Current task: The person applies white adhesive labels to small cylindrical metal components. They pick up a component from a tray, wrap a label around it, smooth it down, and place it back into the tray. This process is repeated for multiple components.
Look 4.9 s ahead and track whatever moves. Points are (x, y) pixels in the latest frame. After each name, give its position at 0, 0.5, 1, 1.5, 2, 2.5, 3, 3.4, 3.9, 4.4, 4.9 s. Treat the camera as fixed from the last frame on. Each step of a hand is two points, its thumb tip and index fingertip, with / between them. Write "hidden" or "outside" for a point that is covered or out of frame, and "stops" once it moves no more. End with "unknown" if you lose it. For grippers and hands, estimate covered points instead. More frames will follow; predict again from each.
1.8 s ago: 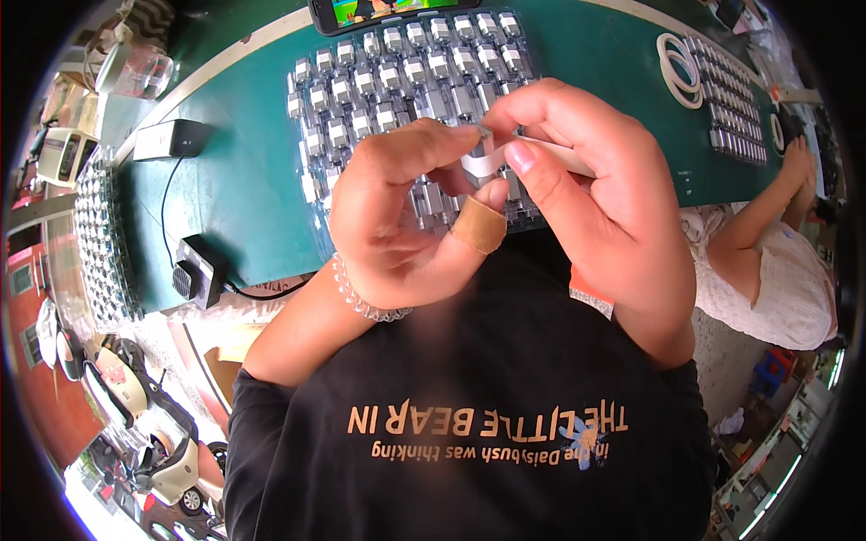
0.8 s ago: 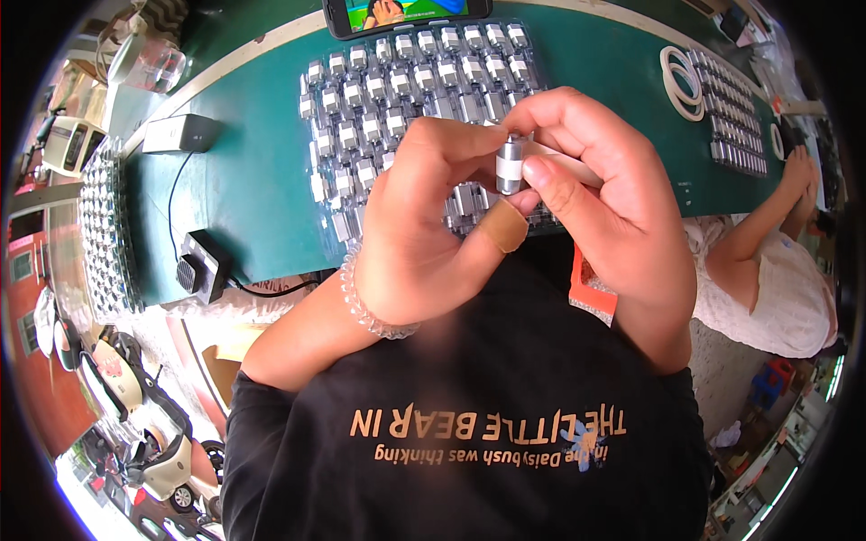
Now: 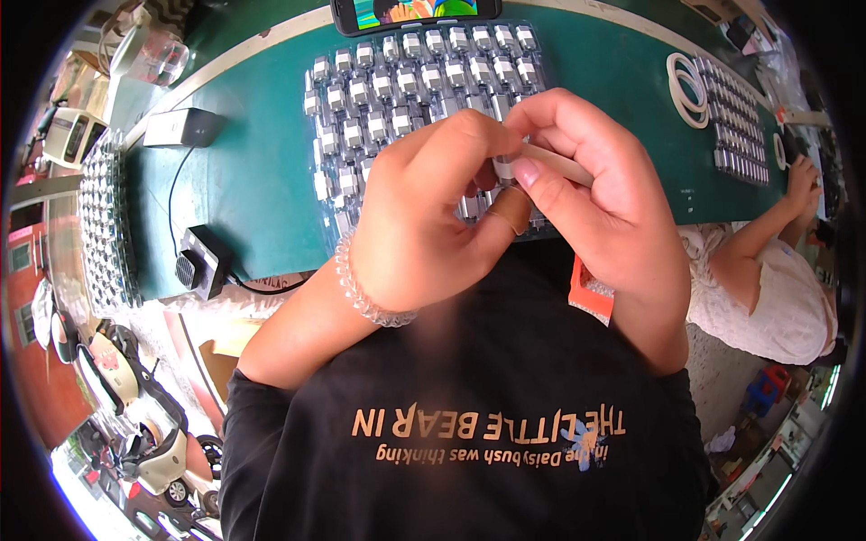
white tape roll: (560, 165) (563, 177) (562, 187) (569, 193) (563, 171) (549, 164) (546, 166) (557, 165) (555, 172) stops
small silver metal cylinder: (505, 169) (500, 181) (506, 210) (506, 216) hidden hidden hidden (482, 170) (484, 179) (481, 151) (485, 154)
left hand: (512, 191)/(513, 142) (510, 217)/(490, 163) (511, 242)/(504, 195) (516, 238)/(527, 177) (489, 187)/(508, 156) (492, 179)/(512, 138) (486, 179)/(501, 144) (495, 192)/(479, 148) (496, 212)/(468, 156) (482, 192)/(447, 130) (495, 186)/(488, 160)
right hand: (522, 167)/(506, 143) (542, 175)/(546, 166) (539, 189)/(541, 180) (531, 203)/(509, 186) (518, 170)/(510, 160) (521, 158)/(522, 146) (522, 159)/(516, 146) (529, 155)/(518, 144) (515, 158)/(509, 159) (508, 155)/(514, 146) (515, 161)/(522, 155)

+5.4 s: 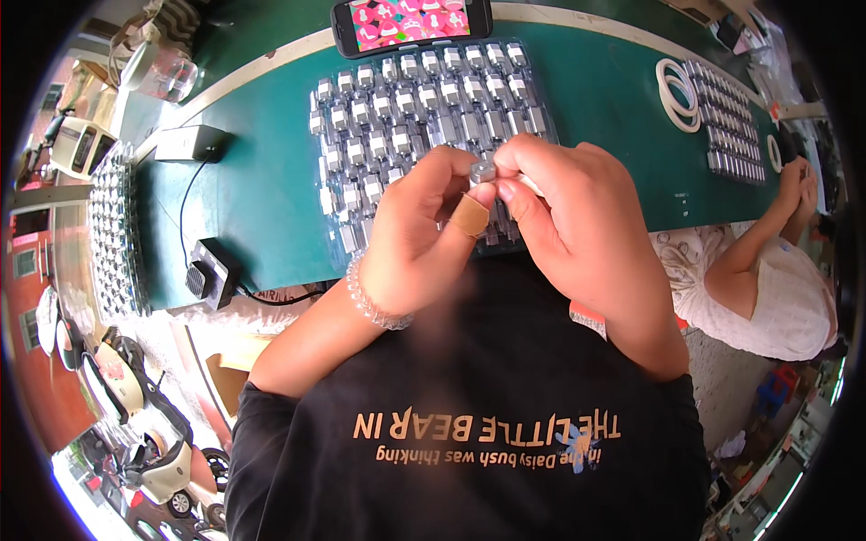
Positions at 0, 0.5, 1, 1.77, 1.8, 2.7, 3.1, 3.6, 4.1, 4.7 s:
white tape roll: (530, 184) (515, 156) (539, 155) (579, 148) (580, 149) (566, 150) (548, 139) (505, 147) (481, 165) (496, 190)
small silver metal cylinder: (483, 172) (591, 332) (486, 242) hidden hidden (423, 133) stops
small silver metal cylinder: hidden (415, 178) (415, 178) hidden hidden hidden hidden (401, 154) (374, 133) (460, 187)
left hand: (486, 190)/(483, 184) (554, 304)/(563, 282) (482, 235)/(502, 237) (412, 139)/(409, 131) (415, 137)/(413, 129) (409, 190)/(409, 166) (423, 201)/(441, 177) (381, 139)/(415, 121) (398, 144)/(400, 101) (468, 209)/(466, 157)
right hand: (509, 184)/(515, 178) (512, 148)/(516, 148) (495, 252)/(540, 154) (630, 136)/(612, 131) (630, 138)/(613, 132) (622, 142)/(604, 137) (595, 148)/(574, 141) (545, 167)/(526, 158) (521, 185)/(500, 179) (507, 197)/(487, 127)

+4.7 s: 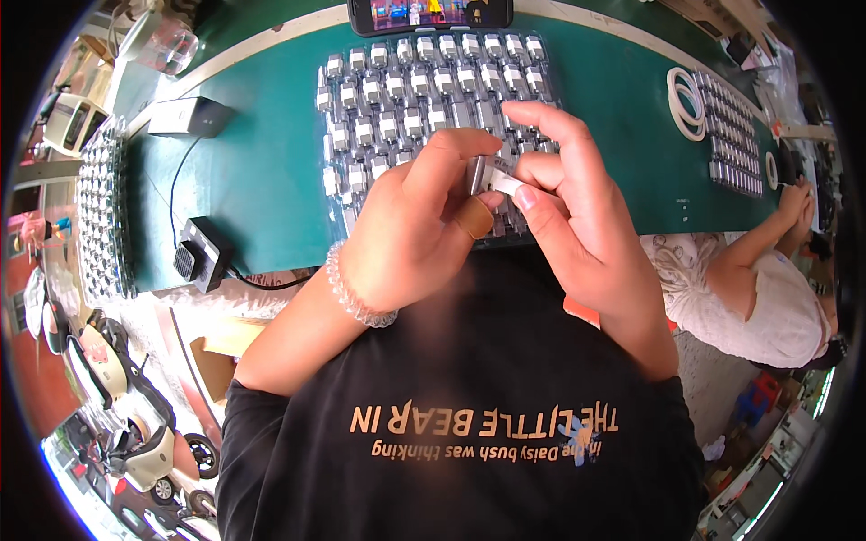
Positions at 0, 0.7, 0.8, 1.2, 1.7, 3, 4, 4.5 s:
white tape roll: (517, 181) (537, 195) (537, 195) (539, 195) (533, 199) (532, 158) (524, 184) (541, 183)
small silver metal cylinder: (478, 174) (484, 187) (485, 187) (487, 191) hidden (482, 129) (472, 188) (484, 187)
left hand: (483, 198)/(486, 145) (489, 207)/(496, 159) (488, 204)/(497, 157) (490, 212)/(499, 163) (484, 218)/(506, 188) (480, 176)/(502, 144) (468, 209)/(483, 174) (470, 208)/(503, 171)
right hand: (527, 189)/(513, 116) (516, 185)/(506, 114) (513, 186)/(505, 114) (512, 186)/(502, 115) (503, 194)/(486, 166) (491, 150)/(495, 139) (502, 177)/(492, 163) (506, 179)/(492, 155)

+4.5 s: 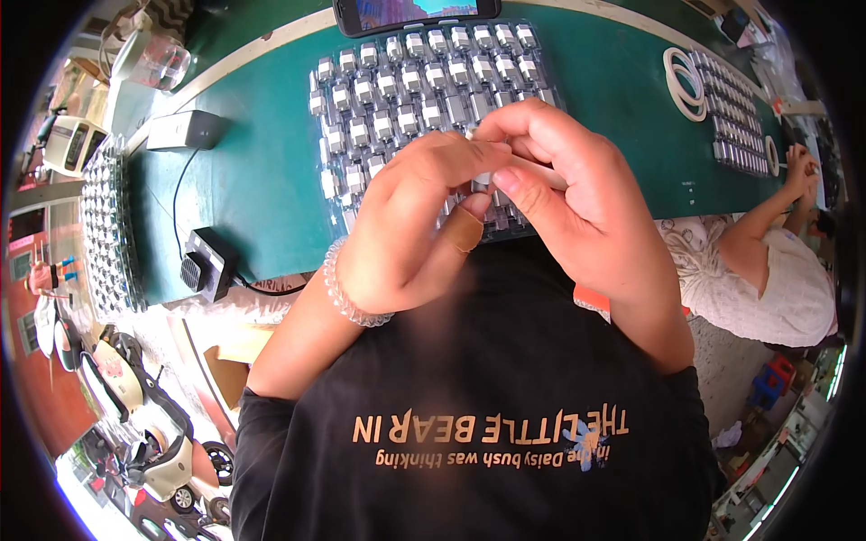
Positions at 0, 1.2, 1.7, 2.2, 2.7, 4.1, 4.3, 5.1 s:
white tape roll: (539, 172) (524, 155) (531, 159) (523, 169) (527, 172) (545, 169) (531, 158) (547, 171)
small silver metal cylinder: (480, 180) (478, 150) (488, 152) (477, 140) (474, 170) (490, 180) (489, 180) (484, 177)
left hand: (469, 201)/(497, 162) (460, 172)/(487, 175) (478, 182)/(471, 146) (486, 180)/(485, 148) (474, 179)/(477, 149) (489, 188)/(497, 153) (487, 177)/(491, 151) (490, 203)/(484, 158)
right hand: (503, 170)/(487, 147) (507, 156)/(480, 138) (498, 168)/(471, 135) (486, 172)/(478, 145) (516, 165)/(512, 155) (496, 164)/(492, 163) (500, 152)/(501, 151) (522, 163)/(521, 162)

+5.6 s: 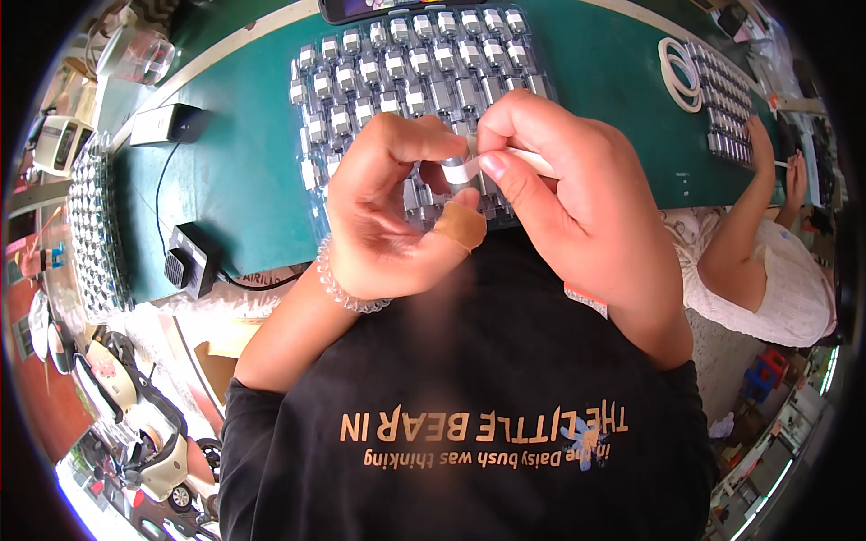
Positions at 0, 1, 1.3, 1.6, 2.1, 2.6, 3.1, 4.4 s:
white tape roll: (536, 160) (538, 165) (525, 152) (512, 150) (538, 153) (543, 148) (542, 157) (538, 155)
small silver metal cylinder: (459, 169) (485, 172) (475, 162) (464, 152) (464, 158) (475, 154) (486, 153) (475, 162)
left hand: (464, 200)/(455, 152) (480, 201)/(498, 146) (472, 173)/(486, 133) (465, 166)/(470, 130) (487, 187)/(465, 135) (489, 184)/(474, 126) (480, 184)/(478, 120) (476, 180)/(483, 142)

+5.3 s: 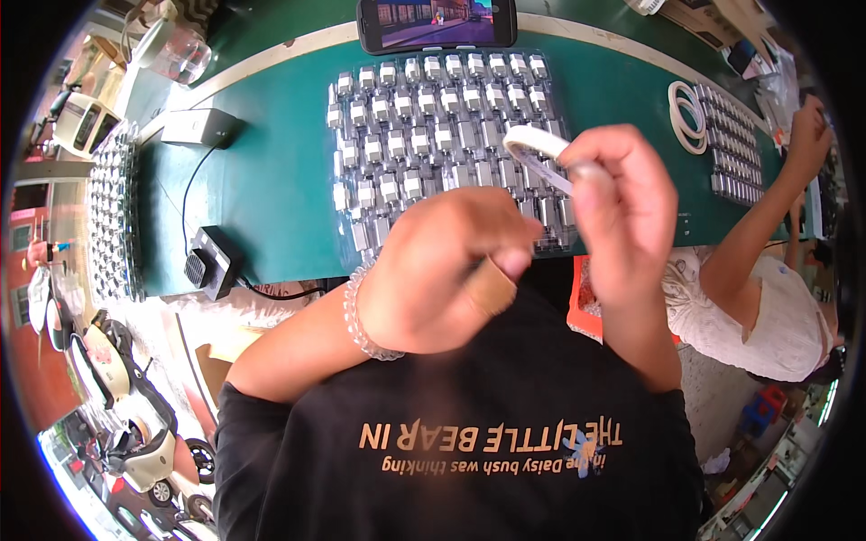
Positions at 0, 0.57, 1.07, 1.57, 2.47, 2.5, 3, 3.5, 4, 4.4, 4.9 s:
white tape roll: (548, 160) (607, 159) (610, 167) (604, 166) (611, 172) (612, 171) (595, 161) (536, 159) (532, 191) (533, 197) (542, 203)
small silver metal cylinder: (436, 151) (405, 129) hidden hidden hidden hidden hidden hidden hidden hidden hidden
small silver metal cylinder: (467, 134) (467, 134) (467, 134) (467, 134) (481, 131) (482, 131) (491, 129) (488, 141) (500, 180) (510, 191) (514, 198)
left hand: (518, 278)/(525, 257) (412, 132)/(405, 112) (433, 158)/(434, 153) (436, 155)/(434, 150) (467, 148)/(458, 123) (468, 149)/(460, 123) (478, 140)/(488, 111) (503, 166)/(502, 120) (502, 207)/(505, 161) (503, 212)/(515, 164) (510, 225)/(521, 174)
right hand: (545, 190)/(553, 160) (616, 169)/(627, 152) (626, 174)/(630, 161) (619, 170)/(623, 159) (634, 178)/(631, 166) (637, 178)/(632, 166) (625, 177)/(612, 164) (570, 189)/(550, 174) (547, 204)/(539, 141) (543, 204)/(541, 139) (545, 198)/(535, 135)

